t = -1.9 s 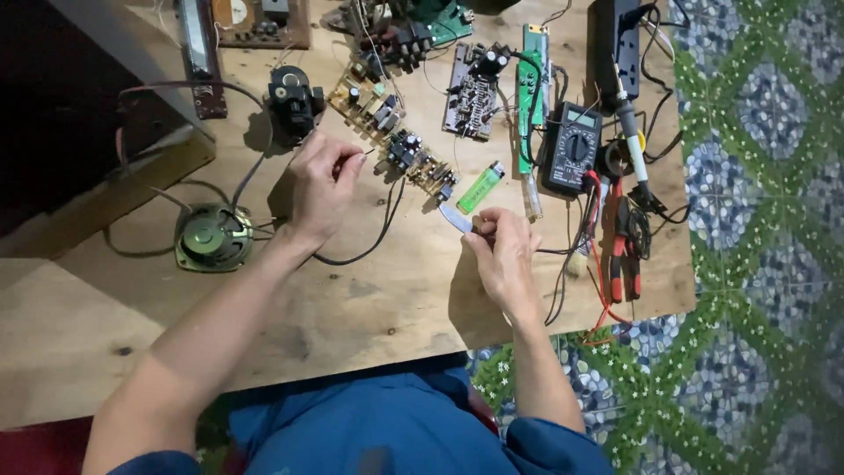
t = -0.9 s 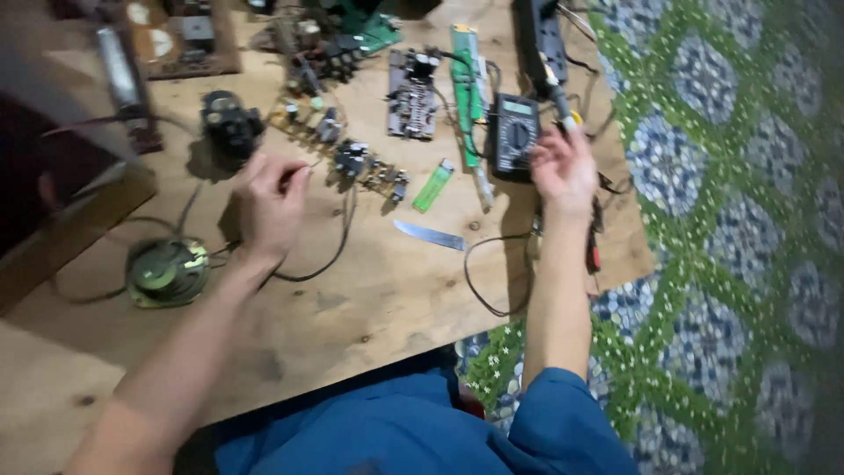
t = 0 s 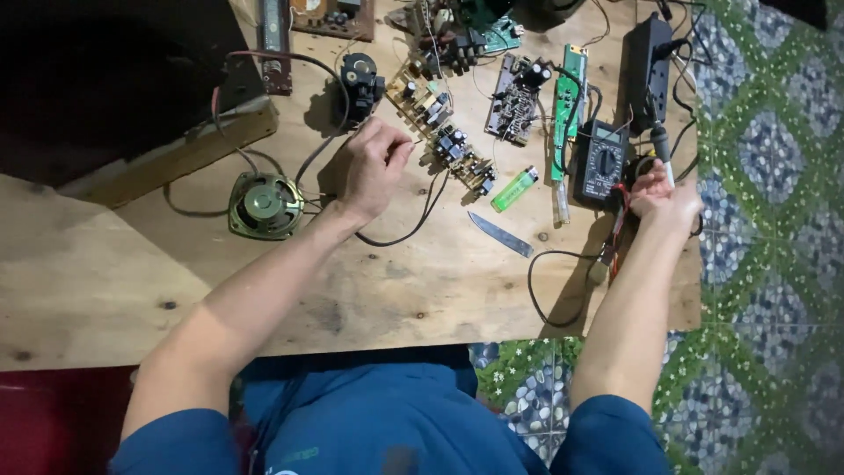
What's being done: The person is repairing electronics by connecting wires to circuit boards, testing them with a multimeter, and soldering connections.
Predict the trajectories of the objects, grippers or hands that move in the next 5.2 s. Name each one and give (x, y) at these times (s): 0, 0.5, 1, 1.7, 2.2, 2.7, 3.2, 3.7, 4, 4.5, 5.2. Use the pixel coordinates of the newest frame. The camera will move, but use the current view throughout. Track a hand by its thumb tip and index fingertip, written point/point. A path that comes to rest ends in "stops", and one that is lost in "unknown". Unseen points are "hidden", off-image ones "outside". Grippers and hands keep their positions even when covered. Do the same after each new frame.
grey soldering iron: (662, 148) (663, 156) (661, 146) (493, 179) (482, 154) (488, 150) (472, 127) (466, 119) (506, 101) (562, 116) (554, 120)
green lighter: (514, 189) (514, 189) (514, 189) (514, 189) (514, 189) (514, 189) (514, 189) (514, 189) (514, 189) (514, 189) (533, 172)
thin black speaker wire: (410, 144) (412, 149) (409, 146) (412, 135) (419, 144) (410, 132) (394, 106) (395, 101) (392, 107) (410, 121) (424, 138)
left hand: (408, 145)/(409, 147) (414, 151)/(411, 150) (413, 147)/(408, 145) (413, 132)/(411, 135) (421, 143)/(423, 148) (412, 127)/(412, 134) (398, 112)/(399, 111) (397, 109)/(402, 105) (392, 113)/(402, 109) (410, 123)/(413, 119) (426, 138)/(428, 139)
right hand: (702, 172)/(665, 160) (666, 167)/(671, 165) (656, 151)/(667, 151) (486, 182)/(481, 169) (471, 162)/(482, 154) (484, 145)/(470, 138) (453, 130)/(455, 121) (445, 129)/(449, 117) (491, 104)/(486, 104) (579, 132)/(560, 139) (520, 171)/(538, 171)

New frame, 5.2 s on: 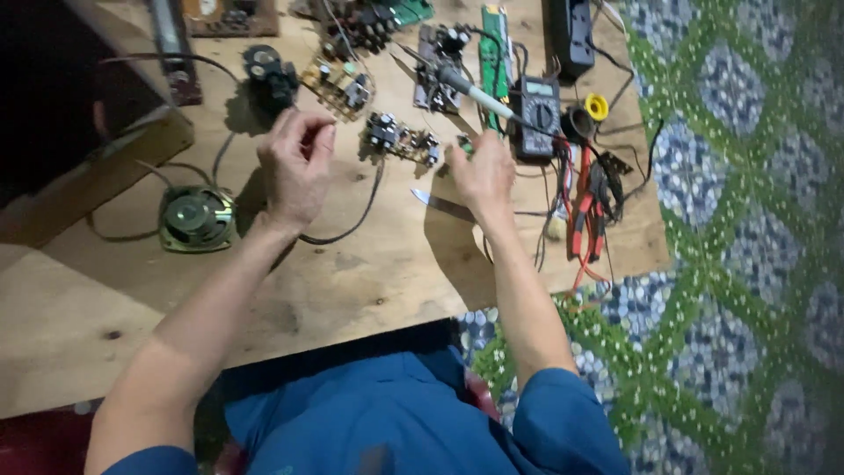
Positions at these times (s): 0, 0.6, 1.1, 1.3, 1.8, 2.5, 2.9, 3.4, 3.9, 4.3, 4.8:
green lighter: (466, 148) (329, 101) (306, 108) (271, 85) (274, 92) (278, 98) (275, 100) (273, 99) (278, 106) stops
thin black speaker wire: (330, 124) (292, 103) (264, 97) (223, 81) (234, 82) (237, 87) (236, 86) (235, 85) (244, 89) stops
left hand: (332, 124)/(334, 125) (291, 107)/(291, 104) (263, 100)/(266, 97) (220, 83)/(224, 80) (232, 87)/(233, 85) (233, 88)/(233, 86) (233, 89)/(230, 86) (222, 88)/(226, 84) (236, 90)/(238, 92) stops
right hand: (455, 149)/(474, 146) (335, 74)/(316, 91) (297, 63)/(298, 99) (268, 37)/(265, 99) (273, 49)/(264, 86) (274, 54)/(272, 91) (267, 56)/(264, 98) (264, 59)/(260, 97) (266, 71)/(259, 103) (263, 70)/(263, 110) (272, 64)/(270, 105)

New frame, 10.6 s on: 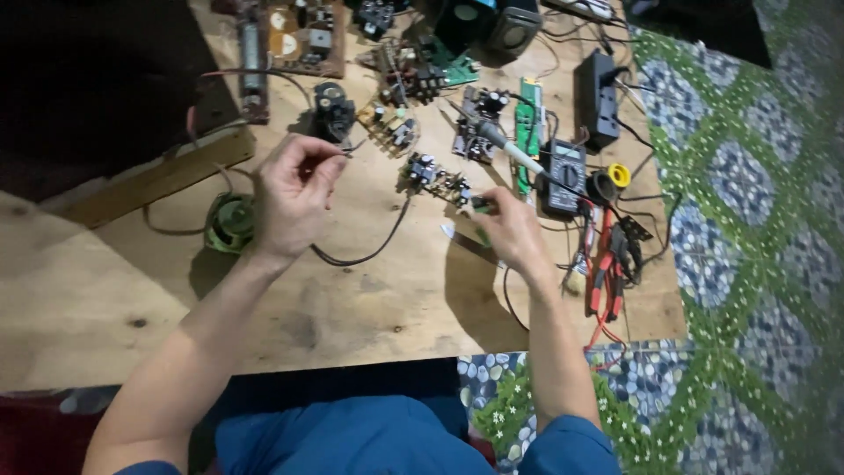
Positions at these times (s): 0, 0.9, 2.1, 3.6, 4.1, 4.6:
green lighter: (481, 219) hidden hidden (509, 235) stops
thin black speaker wire: (344, 156) (335, 155) (348, 174) (319, 206) (332, 202) (379, 166)
left hand: (340, 155)/(337, 152) (330, 152)/(332, 159) (343, 180)/(338, 173) (317, 177)/(316, 172) (331, 172)/(331, 167) (372, 175)/(378, 169)
right hand: (469, 222)/(479, 201) (379, 129)/(372, 127) (357, 178)/(355, 163) (814, 274)/(822, 267) (821, 241)/(837, 230) (664, 160)/(658, 150)

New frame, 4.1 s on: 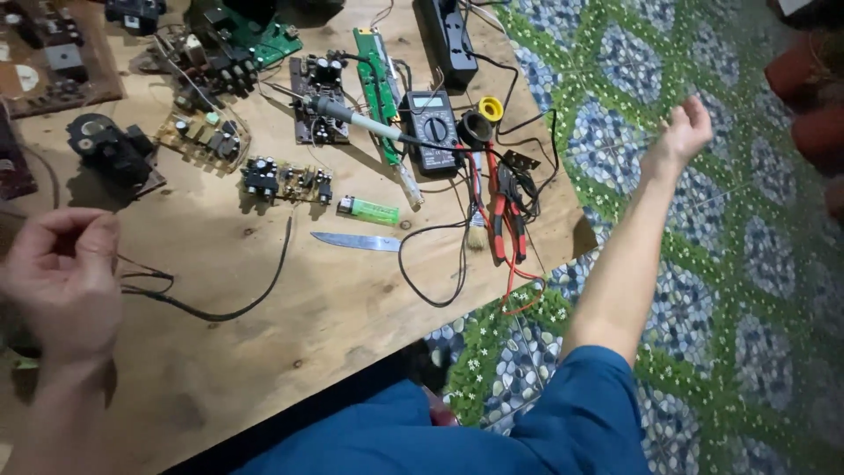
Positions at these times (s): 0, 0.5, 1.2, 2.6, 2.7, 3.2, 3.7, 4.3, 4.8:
thin black speaker wire: (125, 260) (148, 205) (109, 220) (108, 212) (124, 212) (211, 190) (222, 193) (218, 192) (228, 197)
left hand: (105, 227)/(100, 221) (144, 218)/(146, 209) (92, 226)/(94, 229) (106, 217)/(113, 217) (120, 217)/(124, 216) (206, 191)/(204, 188) (219, 197)/(218, 195) (215, 194)/(214, 192) (223, 198)/(221, 195)
right hand: (679, 109)/(690, 93) (453, 96)/(439, 88) (131, 210)/(122, 205) (277, 226)/(275, 216) (268, 225)/(266, 220) (254, 199)/(245, 185) (258, 186)/(260, 164) (284, 223)/(284, 216) (246, 192)/(247, 185)

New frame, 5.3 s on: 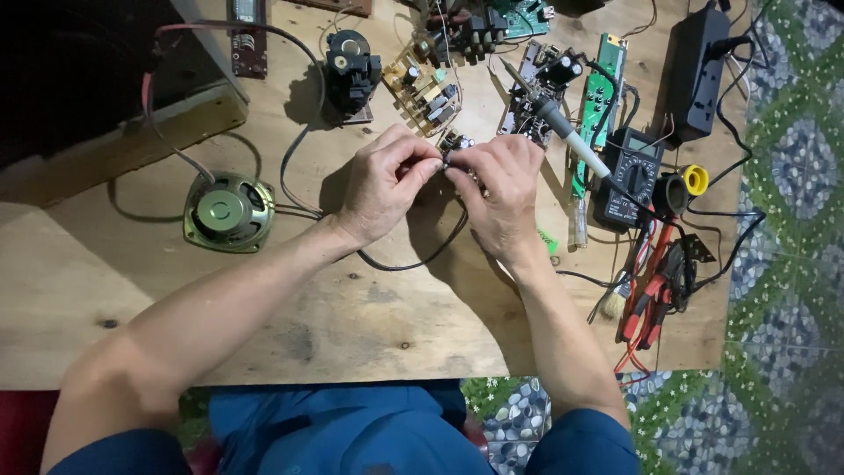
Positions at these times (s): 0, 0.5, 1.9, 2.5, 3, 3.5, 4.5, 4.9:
left hand: (437, 159)/(437, 159) (442, 164)/(443, 162) (435, 165)/(432, 174) (442, 169)/(444, 167) (442, 169)/(445, 166) (433, 164)/(430, 176) (436, 168)/(432, 175) (441, 170)/(442, 170)
right hand: (442, 165)/(449, 155) (447, 159)/(453, 165) (435, 167)/(439, 159) (445, 160)/(455, 167) (444, 158)/(454, 168) (426, 172)/(430, 151) (439, 166)/(442, 167) (443, 168)/(453, 175)

